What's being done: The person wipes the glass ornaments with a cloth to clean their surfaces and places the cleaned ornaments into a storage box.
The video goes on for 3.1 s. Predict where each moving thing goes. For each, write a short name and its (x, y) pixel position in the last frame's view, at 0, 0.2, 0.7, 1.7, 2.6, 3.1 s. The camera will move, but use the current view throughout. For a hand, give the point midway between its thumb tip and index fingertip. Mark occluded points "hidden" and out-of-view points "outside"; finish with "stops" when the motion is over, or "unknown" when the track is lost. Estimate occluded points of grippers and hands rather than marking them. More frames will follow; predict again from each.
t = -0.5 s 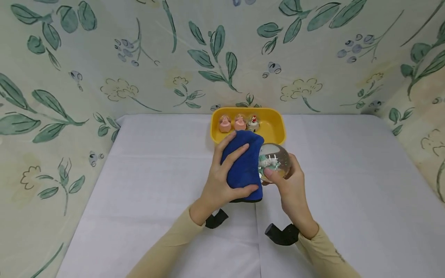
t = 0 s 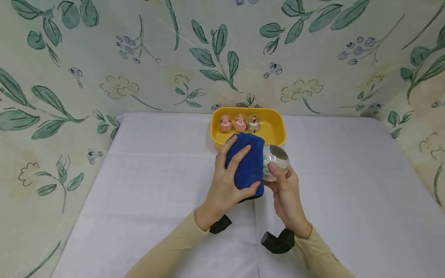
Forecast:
blue cleaning cloth: (245, 166) (242, 166) (225, 166) (215, 193) (216, 198) (216, 198)
large snow globe with pink base: (273, 162) (273, 159) (279, 148) (279, 123) (271, 128) (269, 129)
left hand: (259, 168) (255, 168) (236, 164) (236, 194) (240, 198) (240, 196)
right hand: (274, 159) (276, 157) (289, 142) (286, 116) (277, 122) (274, 125)

